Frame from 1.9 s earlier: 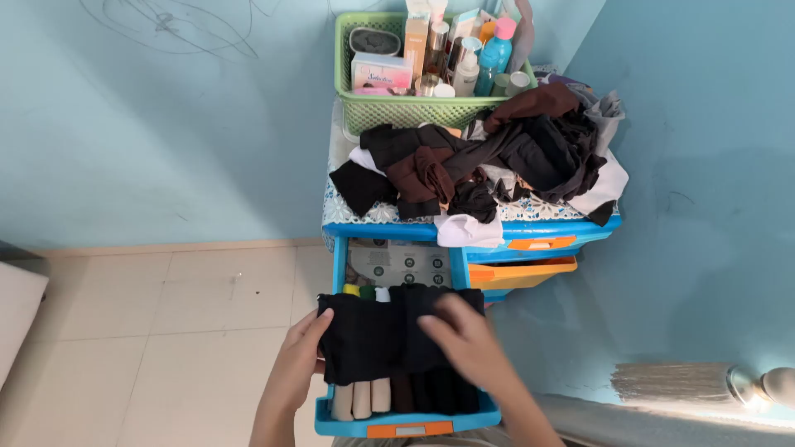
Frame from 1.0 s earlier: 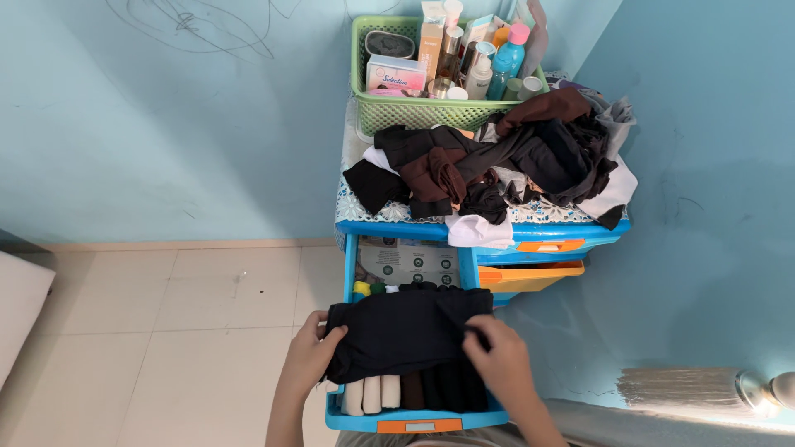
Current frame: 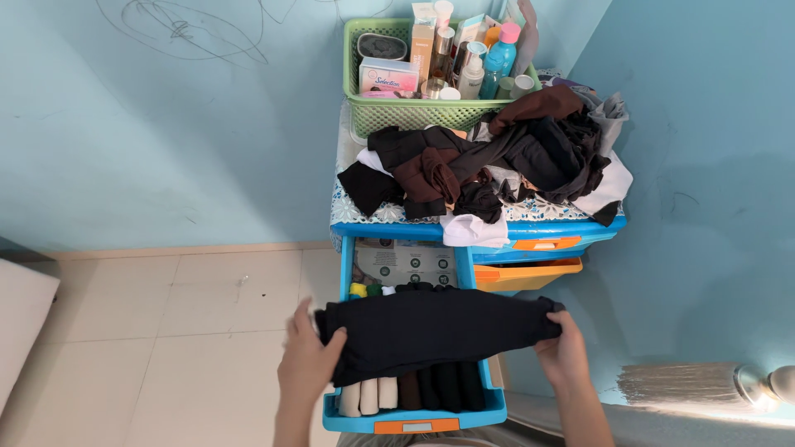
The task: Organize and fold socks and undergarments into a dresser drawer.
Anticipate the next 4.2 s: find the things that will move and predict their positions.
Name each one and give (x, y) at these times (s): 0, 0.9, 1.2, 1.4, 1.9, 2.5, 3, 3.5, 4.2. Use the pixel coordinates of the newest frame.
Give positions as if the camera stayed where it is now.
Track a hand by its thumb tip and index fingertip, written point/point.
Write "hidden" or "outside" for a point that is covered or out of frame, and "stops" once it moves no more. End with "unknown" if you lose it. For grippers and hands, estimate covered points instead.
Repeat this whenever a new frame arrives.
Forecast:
black garment: (429, 332) (425, 337) (448, 330) (454, 332) (428, 329) (426, 315) (359, 327) (359, 335) (464, 303)
left hand: (340, 331)/(305, 298) (428, 326)/(434, 309) (435, 310)/(447, 294) (434, 314)/(447, 296) (413, 330)/(405, 296) (425, 342)/(420, 310) (345, 333)/(337, 304) (351, 332)/(347, 341) (440, 320)/(425, 270)
right hand: (553, 311)/(547, 303) (474, 334)/(479, 328) (464, 379)/(486, 309) (467, 353)/(483, 305) (500, 349)/(491, 304) (478, 339)/(470, 301) (381, 403)/(366, 376) (403, 352)/(401, 317) (507, 337)/(498, 324)

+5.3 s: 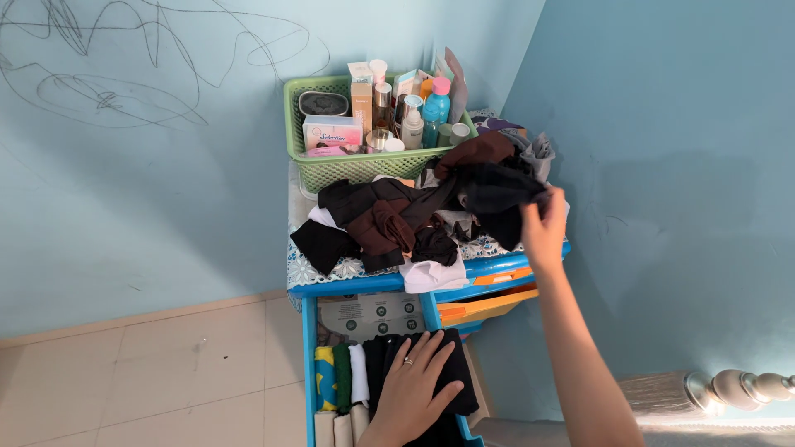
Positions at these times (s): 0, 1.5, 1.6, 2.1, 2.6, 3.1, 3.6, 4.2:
navy-black garment: (502, 190) (422, 318) (425, 322) (419, 323) (453, 313) (432, 357) (462, 356) (435, 358)
left hand: (459, 384)/(448, 343) (426, 340)/(418, 303) (410, 338)/(408, 306) (334, 338)/(349, 313) (444, 333)/(444, 306) (411, 356)/(396, 325) (466, 389)/(481, 312) (411, 347)/(416, 336)
right hand: (522, 201)/(533, 192) (427, 334)/(442, 282) (436, 324)/(448, 283) (490, 305)/(481, 297) (462, 307)/(456, 287) (464, 349)/(465, 312) (458, 391)/(455, 325) (452, 347)/(458, 320)

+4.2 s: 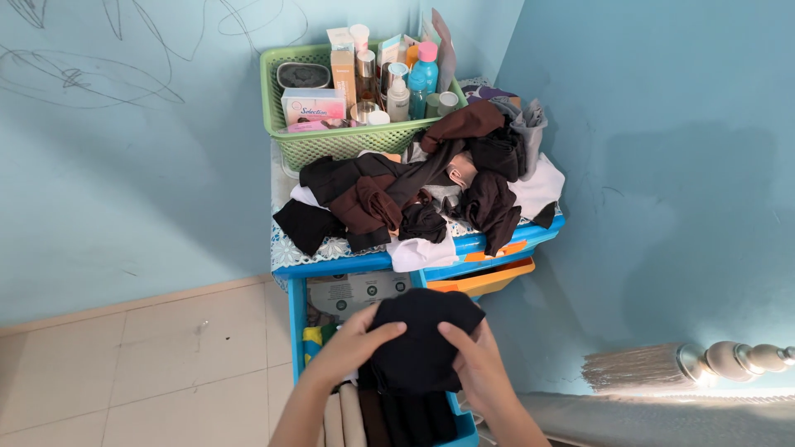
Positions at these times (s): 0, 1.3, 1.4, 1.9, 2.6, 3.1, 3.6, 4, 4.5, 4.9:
navy-black garment: (425, 335) (427, 334) (426, 335) (434, 341) (444, 362) stops
black garment: (499, 151) (499, 151) (499, 151) (499, 151) (502, 148) (510, 145) (572, 202) (484, 295) (469, 315) (455, 327)
left hand: (403, 326)/(409, 314) (420, 344)/(399, 317) (418, 347)/(394, 319) (414, 344)/(405, 282) (465, 359)/(461, 317) (465, 360)/(458, 319) (457, 334)/(440, 292) (475, 347)/(469, 308) (444, 320)/(426, 271) (427, 394)/(432, 381)
right hand: (444, 324)/(451, 297) (445, 342)/(446, 326) (443, 346)/(446, 325) (458, 338)/(462, 318) (490, 176)/(501, 166) (519, 156)/(532, 157) (592, 174)/(570, 169) (496, 253)/(487, 254) (489, 260)/(469, 268) (512, 238)/(502, 239)

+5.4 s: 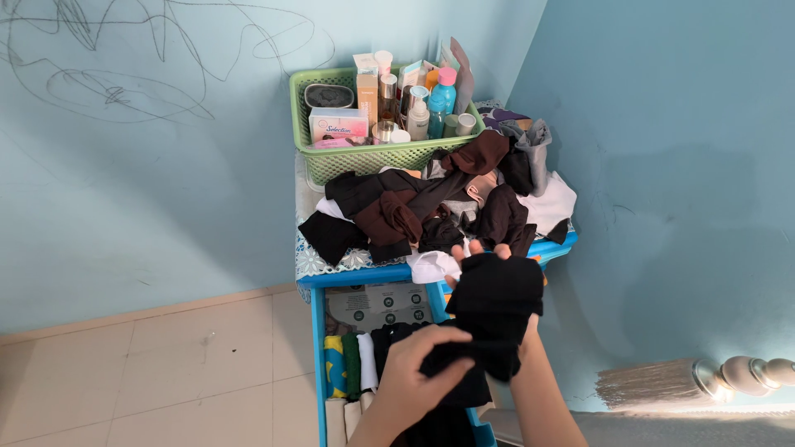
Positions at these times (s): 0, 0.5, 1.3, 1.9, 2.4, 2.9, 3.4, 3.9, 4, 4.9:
black garment: hidden hidden hidden hidden hidden hidden (409, 359) (388, 315) (390, 311) hidden
navy-black garment: (467, 391) (467, 391) (467, 391) hidden hidden hidden (406, 330) (388, 304) (390, 298) hidden
black garment: (491, 317) (469, 344) (435, 340) (440, 365) (449, 365) (450, 351) (404, 309) (387, 294) (389, 288) (393, 301)
left hand: (469, 364)/(465, 338) (444, 315)/(441, 303) (402, 308)/(419, 300) (425, 357)/(394, 320) (446, 417)/(445, 327) (455, 401)/(440, 318) (391, 357)/(378, 304) (362, 314)/(354, 291) (343, 311)/(355, 285) (378, 323)/(365, 274)
right hand: (521, 260)/(507, 260) (493, 288)/(485, 297) (458, 298)/(460, 291) (470, 362)/(480, 351) (455, 366)/(459, 343) (451, 364)/(452, 323) (439, 340)/(430, 281) (415, 317)/(409, 277) (413, 312)/(414, 276) (427, 311)/(408, 279)

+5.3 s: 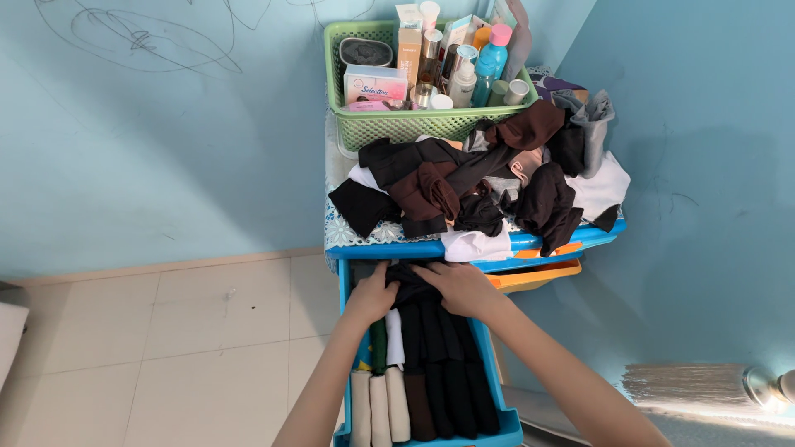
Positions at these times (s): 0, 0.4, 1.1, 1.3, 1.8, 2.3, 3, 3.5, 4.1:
black garment: (414, 284) (413, 288) (412, 295) (419, 288) (407, 284) (429, 338) (432, 352) stops
small black garment: (566, 149) (566, 149) (566, 149) (566, 149) (566, 149) (566, 149) (566, 149) (545, 156) (548, 162)
gray garment: (594, 127) (594, 127) (594, 127) (594, 127) (594, 127) (594, 127) (594, 127) (594, 127) (570, 123)
left hand: (398, 284)/(385, 257) (400, 292)/(406, 269) (409, 273)/(410, 270) (403, 277)/(400, 272) (414, 306)/(394, 271) (420, 393)/(400, 366) (388, 297)/(403, 299) (408, 284)/(424, 289) (403, 281)/(418, 286)
right hand: (444, 295)/(413, 266) (447, 302)/(410, 274) (422, 307)/(406, 278) (437, 308)/(417, 266) (431, 294)/(417, 268) (453, 396)/(433, 360) (493, 287)/(477, 255) (537, 167)/(558, 143) (545, 169)/(555, 145)

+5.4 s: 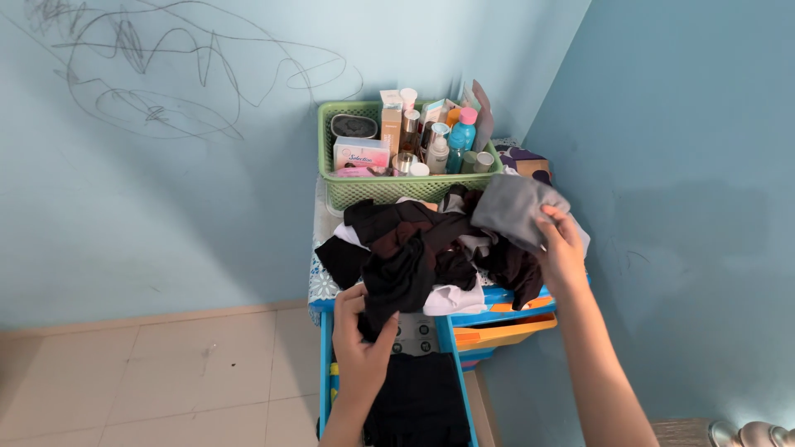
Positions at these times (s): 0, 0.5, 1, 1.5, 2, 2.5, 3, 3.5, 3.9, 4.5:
small black garment: (395, 283) (454, 324) (436, 327) (448, 330) (427, 359) (423, 375) (434, 369) (433, 368) (436, 363) (427, 389)
left hand: (396, 313)/(380, 299) (451, 356)/(448, 329) (378, 329)/(363, 300) (458, 364)/(454, 323) (409, 342)/(409, 326) (418, 377)/(410, 337) (421, 371)/(407, 366) (417, 363)/(390, 323) (396, 390)/(425, 369) (431, 434)/(419, 363)
right hand: (539, 221)/(540, 210) (459, 349)/(460, 318) (500, 331)/(488, 328) (476, 344)/(456, 337) (458, 336)/(439, 306) (446, 355)/(435, 341) (463, 346)/(451, 333) (463, 344)/(454, 325) (453, 382)/(431, 356) (451, 421)/(450, 412)

